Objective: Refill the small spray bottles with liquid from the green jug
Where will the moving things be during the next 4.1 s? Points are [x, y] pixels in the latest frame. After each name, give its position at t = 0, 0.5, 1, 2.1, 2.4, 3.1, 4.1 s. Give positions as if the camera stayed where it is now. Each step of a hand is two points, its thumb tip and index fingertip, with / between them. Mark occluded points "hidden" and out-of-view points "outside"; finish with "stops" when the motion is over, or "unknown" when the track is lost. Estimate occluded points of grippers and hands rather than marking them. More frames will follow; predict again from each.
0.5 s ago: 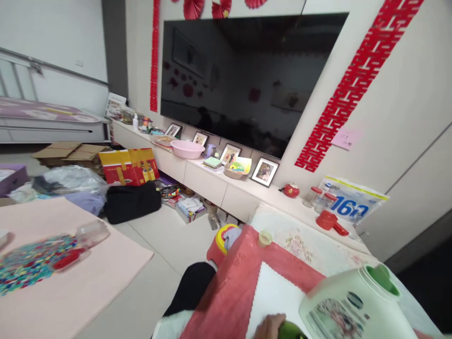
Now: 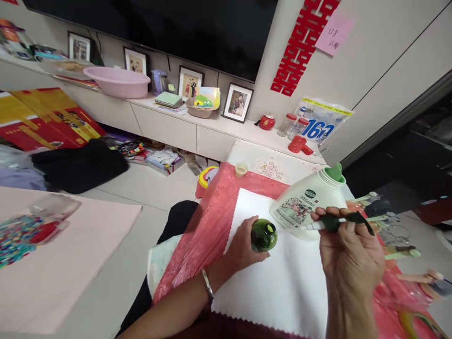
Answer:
black pump head with tube: [340, 222] [286, 217] [277, 222] [276, 223] [275, 220] [277, 224] [277, 224]
left hand: [265, 256]/[257, 217] [260, 250]/[254, 218] [263, 243]/[256, 216] [264, 251]/[255, 218] [266, 253]/[257, 218] stops
right hand: [341, 217]/[341, 212] [287, 217]/[282, 213] [274, 223]/[269, 219] [268, 230]/[268, 218] [271, 231]/[267, 218] [267, 230]/[269, 220] [265, 230]/[268, 222]

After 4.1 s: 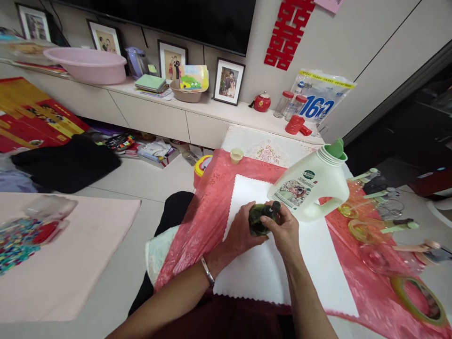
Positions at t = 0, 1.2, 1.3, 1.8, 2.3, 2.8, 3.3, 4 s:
dark green small bottle: [259, 219] [259, 219] [260, 219] [260, 219] [268, 215] [263, 207] [317, 237] [388, 284]
black pump head with tube: [275, 209] [272, 207] [272, 208] [278, 206] [296, 197] [282, 191] [356, 233] [436, 288]
left hand: [266, 238]/[254, 203] [267, 238]/[255, 203] [267, 238]/[255, 203] [271, 244]/[253, 199] [252, 215]/[259, 201] [253, 211]/[262, 200] [259, 219]/[262, 210] [262, 222]/[262, 212]
right hand: [262, 216]/[266, 207] [261, 216]/[265, 206] [262, 217]/[264, 204] [266, 214]/[270, 205] [285, 208]/[287, 201] [254, 219]/[275, 193] [304, 244]/[328, 227] [372, 280]/[426, 288]

